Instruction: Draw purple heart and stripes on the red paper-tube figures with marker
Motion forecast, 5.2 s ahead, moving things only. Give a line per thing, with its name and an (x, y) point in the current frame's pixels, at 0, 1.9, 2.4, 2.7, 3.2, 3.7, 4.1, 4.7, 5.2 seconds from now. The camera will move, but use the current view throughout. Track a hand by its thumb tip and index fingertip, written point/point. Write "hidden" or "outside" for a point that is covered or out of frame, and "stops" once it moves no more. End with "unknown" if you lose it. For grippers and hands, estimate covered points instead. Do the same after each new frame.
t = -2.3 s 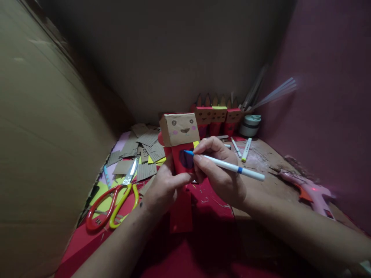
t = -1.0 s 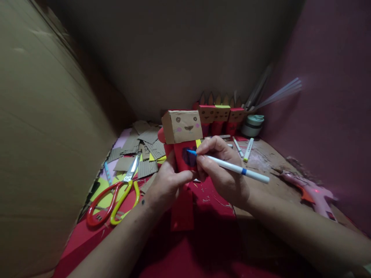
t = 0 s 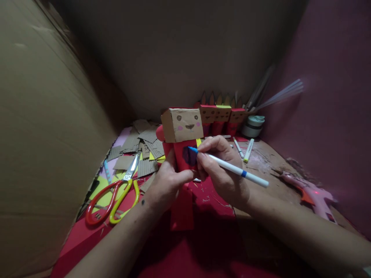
white marker with blue tip: (229, 167) (230, 166) (230, 169) (234, 168) (238, 164) (240, 164) (232, 166) (232, 163) (235, 163)
left hand: (197, 176)/(196, 157) (195, 173)/(196, 159) (198, 172)/(199, 161) (199, 170)/(202, 165) (202, 168)/(199, 156) (194, 168)/(199, 145) (194, 170)/(195, 142) (195, 169)/(195, 142) (194, 170)/(192, 137)
right hand: (197, 154)/(202, 155) (198, 160)/(203, 158) (199, 163)/(202, 162) (201, 162)/(204, 161) (204, 160)/(207, 158) (204, 156)/(210, 152) (200, 158)/(204, 156) (202, 157)/(205, 153) (204, 157)/(206, 154)

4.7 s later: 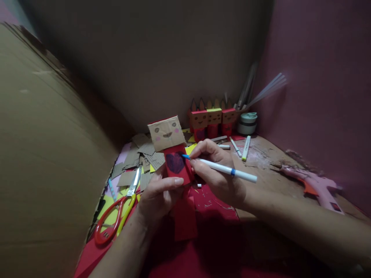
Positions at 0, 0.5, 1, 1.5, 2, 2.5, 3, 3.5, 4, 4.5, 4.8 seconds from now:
white marker with blue tip: (220, 168) (222, 167) (229, 164) (225, 166) (225, 168) (226, 169) (229, 166) (225, 168) (224, 172) (221, 177) (221, 176)
left hand: (187, 178)/(187, 151) (187, 178)/(183, 146) (184, 180)/(186, 149) (182, 182)/(184, 149) (183, 182)/(184, 150) (183, 183)/(183, 148) (177, 181)/(183, 149) (181, 182)/(183, 152) (184, 180)/(186, 151) (187, 180)/(183, 153) (188, 179)/(182, 151)
right hand: (191, 166)/(194, 161) (193, 166)/(195, 162) (195, 163)/(198, 158) (191, 163)/(194, 159) (191, 166)/(195, 161) (191, 169)/(196, 164) (192, 163)/(195, 159) (191, 166)/(194, 164) (193, 168)/(193, 169) (193, 171)/(193, 170) (190, 171)/(190, 171)

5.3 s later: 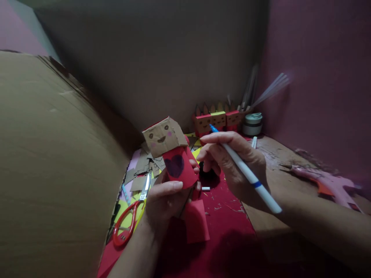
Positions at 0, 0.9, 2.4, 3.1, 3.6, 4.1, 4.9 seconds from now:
red paper figure with cardboard head: (173, 152) (185, 155) (193, 159) (195, 160) (198, 162) (200, 163) (200, 163)
white marker with blue tip: (243, 168) (257, 206) (248, 199) (248, 200) (255, 196) (253, 196) (251, 196)
left hand: (183, 182)/(184, 157) (209, 184)/(203, 166) (211, 192)/(207, 168) (214, 196)/(210, 167) (218, 196)/(212, 176) stops
right hand: (208, 146)/(204, 143) (217, 186)/(219, 179) (209, 189)/(213, 188) (211, 193)/(213, 193) (214, 184)/(219, 181) stops

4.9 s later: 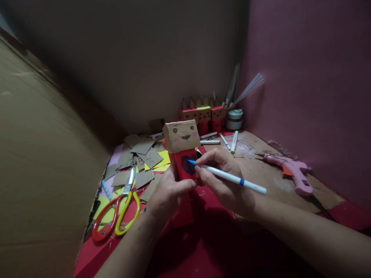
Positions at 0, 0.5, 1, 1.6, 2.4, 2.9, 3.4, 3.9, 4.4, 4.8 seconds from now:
white marker with blue tip: (228, 176) (229, 177) (233, 177) (231, 183) (231, 180) (230, 184) (233, 179) stops
left hand: (202, 181)/(197, 164) (201, 181)/(196, 163) (200, 181)/(196, 156) (199, 180)/(194, 154) (201, 181)/(197, 163) (200, 182)/(197, 163) (202, 182)/(198, 162) (203, 184)/(197, 167) stops
right hand: (196, 169)/(199, 167) (197, 171)/(200, 169) (201, 174)/(203, 173) (199, 174)/(204, 172) (200, 172)/(203, 172) (199, 175)/(202, 174) (204, 169)/(207, 167) stops

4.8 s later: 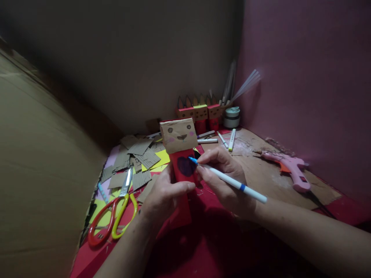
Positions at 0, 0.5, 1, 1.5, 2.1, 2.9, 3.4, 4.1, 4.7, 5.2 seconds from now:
red paper figure with cardboard head: (181, 151) (182, 152) (181, 151) (182, 152) (180, 151) (175, 151) (180, 155) (184, 159) (172, 150) (176, 151)
white marker with blue tip: (228, 179) (230, 180) (229, 179) (230, 179) (231, 181) (232, 179) (231, 158) (230, 157) (224, 162) (238, 188)
left hand: (199, 184)/(194, 168) (199, 184)/(195, 167) (199, 184)/(193, 167) (198, 186)/(194, 168) (196, 185)/(194, 158) (184, 186)/(187, 151) (183, 195)/(192, 166) (188, 201)/(198, 174) (176, 180)/(184, 153) (185, 187)/(191, 157)
right hand: (197, 169)/(201, 167) (198, 168)/(201, 166) (198, 168)/(201, 165) (199, 167)/(202, 165) (199, 169)/(202, 167) (200, 165)/(203, 163) (200, 151)/(210, 139) (201, 158)/(207, 136) (198, 161)/(201, 144) (203, 172)/(197, 163)

